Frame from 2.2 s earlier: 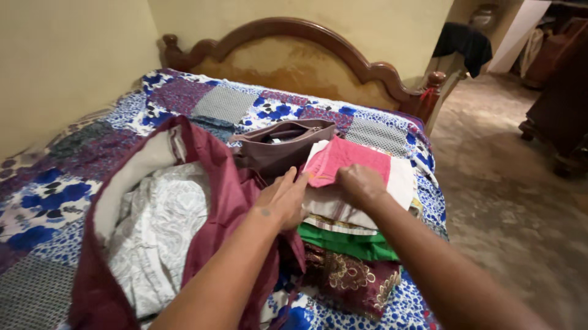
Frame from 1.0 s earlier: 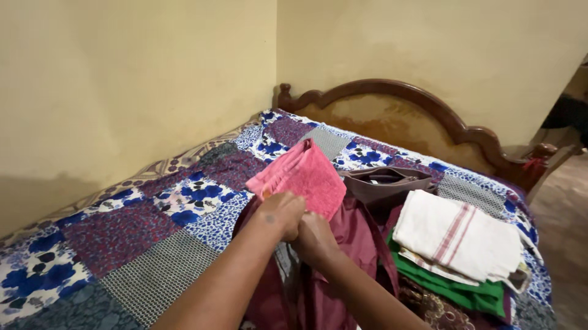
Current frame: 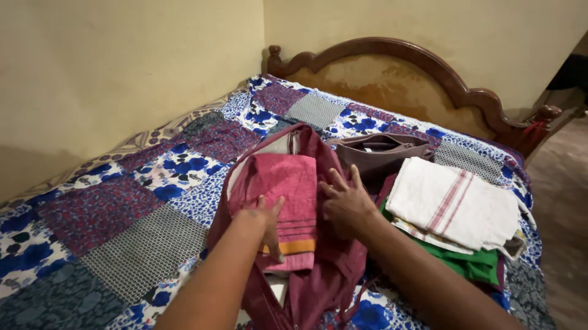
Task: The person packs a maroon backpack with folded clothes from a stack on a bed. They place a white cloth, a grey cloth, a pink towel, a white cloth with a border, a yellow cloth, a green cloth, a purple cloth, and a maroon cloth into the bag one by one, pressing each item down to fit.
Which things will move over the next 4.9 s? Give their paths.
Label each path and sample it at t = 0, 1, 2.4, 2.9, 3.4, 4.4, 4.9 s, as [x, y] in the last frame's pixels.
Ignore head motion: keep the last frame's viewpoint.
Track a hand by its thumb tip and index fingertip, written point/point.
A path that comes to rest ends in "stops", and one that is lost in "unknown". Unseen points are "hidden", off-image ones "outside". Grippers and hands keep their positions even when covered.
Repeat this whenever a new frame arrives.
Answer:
pink towel with orange stripe: [283, 206] [279, 206] [283, 210] [275, 218] [303, 208] [283, 210] [283, 209]
maroon backpack: [289, 234] [280, 232] [286, 211] [294, 214] stops
left hand: [276, 261]/[279, 193] [261, 259]/[273, 185] [265, 183]/[255, 168] [269, 175]/[278, 147] [293, 238]/[303, 175] [263, 262]/[280, 190] [260, 254]/[280, 202]
right hand: [334, 220]/[324, 205] [332, 221]/[331, 217] [322, 205]/[331, 195] [292, 221]/[278, 180] [324, 252]/[325, 189] [301, 269]/[285, 195] [297, 270]/[282, 195]

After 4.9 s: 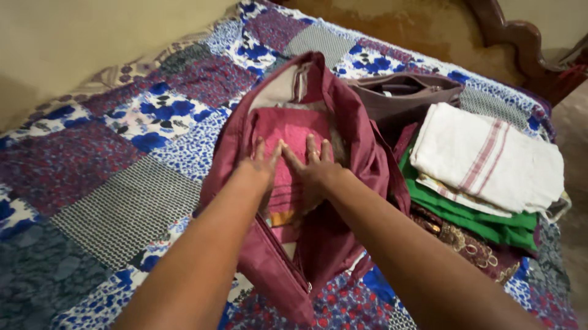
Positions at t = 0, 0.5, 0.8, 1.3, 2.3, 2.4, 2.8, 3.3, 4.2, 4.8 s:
white cloth with patterned border: [487, 162] [487, 162] [487, 162] [488, 156] [482, 146] [487, 141] [502, 124] [488, 90] [360, 154] [354, 150]
left hand: [260, 209]/[281, 152] [275, 198]/[288, 150] [327, 167]/[325, 134] [415, 193]/[412, 172] [431, 167]/[431, 163] [436, 166]/[443, 148] [459, 128]/[476, 102] [434, 3]/outside [332, 79]/[348, 52] [321, 154]/[333, 140]
right hand: [301, 227]/[284, 144] [326, 180]/[313, 135] [386, 130]/[384, 117] [453, 202]/[466, 167] [455, 177]/[457, 164] [464, 173]/[470, 152] [525, 122]/[508, 111] [526, 6]/outside [380, 104]/[387, 99] [346, 190]/[352, 147]

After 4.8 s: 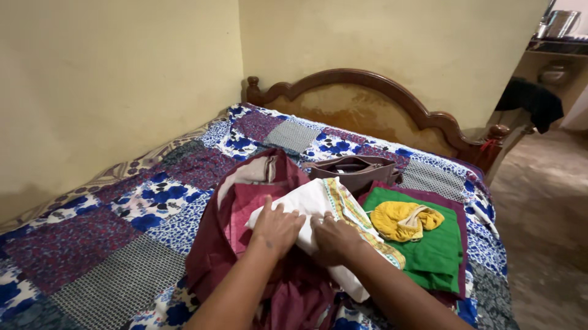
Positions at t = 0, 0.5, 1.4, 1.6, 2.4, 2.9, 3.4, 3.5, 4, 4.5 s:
white cloth with patterned border: [317, 220] [283, 206] [269, 226] [269, 226] [262, 233] [262, 220] [263, 220] [263, 208] [264, 220] [271, 225]
maroon backpack: [266, 252] [266, 252] [266, 252] [266, 252] [266, 252] [270, 239] [274, 237] [268, 235] [270, 246] [270, 246]
left hand: [292, 226]/[302, 213] [243, 161]/[237, 151] [233, 246]/[227, 232] [257, 194]/[260, 186] [258, 221]/[238, 203] [295, 251]/[279, 204] [292, 220]/[286, 210] [291, 214]/[292, 210] [296, 227]/[293, 213] [274, 232]/[262, 189]
right hand: [316, 255]/[318, 218] [276, 191]/[285, 186] [275, 230]/[270, 190] [287, 212]/[294, 176] [276, 202]/[268, 193] [310, 209]/[318, 208] [324, 200]/[330, 202] [338, 191]/[344, 192] [302, 209]/[298, 198] [269, 219]/[287, 186]

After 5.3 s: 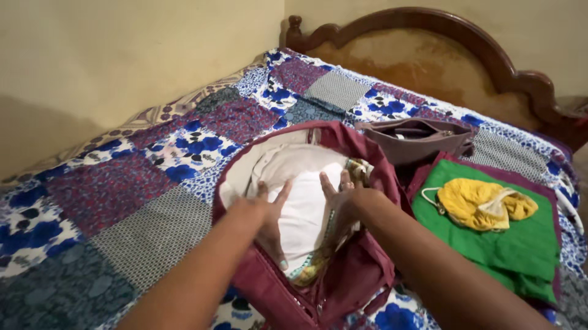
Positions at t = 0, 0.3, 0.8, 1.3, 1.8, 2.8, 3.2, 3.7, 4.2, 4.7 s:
white cloth with patterned border: [301, 206] [308, 208] [307, 189] [314, 210] [314, 208] [312, 205] [305, 207] [308, 207] [300, 229] [300, 229]
left hand: [280, 259]/[285, 178] [281, 233]/[291, 177] [293, 264]/[293, 211] [274, 240]/[270, 232] [287, 172]/[265, 151] [294, 263]/[306, 175] [290, 259]/[303, 173] [293, 260]/[304, 174] [340, 184]/[342, 178] [439, 235]/[447, 199]
right hand: [329, 250]/[325, 173] [345, 239]/[334, 179] [328, 242]/[298, 205] [358, 248]/[342, 226] [335, 213]/[320, 182] [338, 253]/[325, 170] [317, 180]/[342, 169] [302, 220]/[307, 173] [408, 183]/[409, 169] [457, 233]/[455, 191]

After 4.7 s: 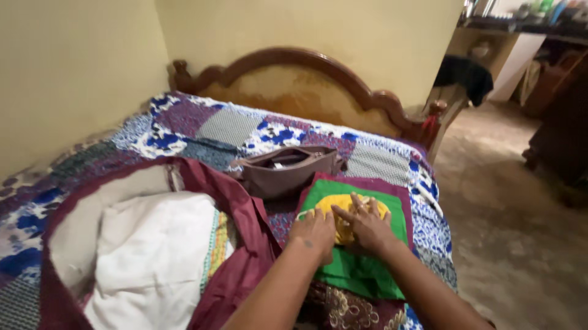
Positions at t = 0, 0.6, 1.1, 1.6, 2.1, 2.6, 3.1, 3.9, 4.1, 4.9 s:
yellow cloth: [349, 216] [298, 181] [171, 228] [175, 230] [164, 233] [164, 233] [164, 233] [164, 233] [164, 233] hidden
folded green cloth: [358, 252] [358, 252] [358, 252] [358, 252] [358, 252] [353, 220] [351, 223] [351, 216] [321, 212] [146, 215]
left hand: [323, 253]/[326, 216] [295, 203]/[296, 146] [172, 276]/[167, 211] [186, 279]/[166, 221] [272, 266]/[266, 201] [324, 280]/[324, 236] [304, 246]/[303, 252] [309, 204]/[319, 185] [277, 142]/[284, 140] [163, 252]/[161, 241]
right hand: [343, 245]/[334, 207] [307, 182]/[299, 167] [184, 252]/[177, 224] [178, 267]/[172, 221] [321, 255]/[324, 227] [363, 268]/[349, 241] [364, 259]/[354, 251] [361, 193]/[342, 183] [327, 167]/[322, 147] [202, 265]/[176, 241]

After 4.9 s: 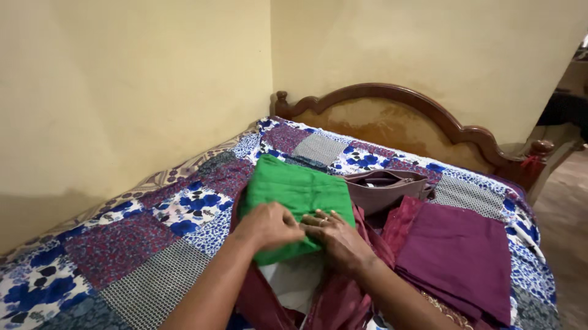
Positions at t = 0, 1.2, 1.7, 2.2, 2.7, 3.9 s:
folded green cloth: [296, 204] [305, 235] [303, 242] [303, 235] [296, 226] [299, 230]
maroon backpack: [308, 275] [308, 275] [300, 250] [300, 255] [303, 249] [303, 241]
left hand: [296, 235]/[290, 228] [297, 267]/[294, 203] [325, 258]/[317, 209] [322, 251]/[318, 207] [290, 240]/[314, 206] [317, 271]/[315, 211]
right hand: [315, 253]/[297, 231] [328, 220]/[330, 210] [348, 242]/[355, 233] [354, 236]/[368, 231] [372, 209]/[382, 200] [353, 210]/[361, 194]

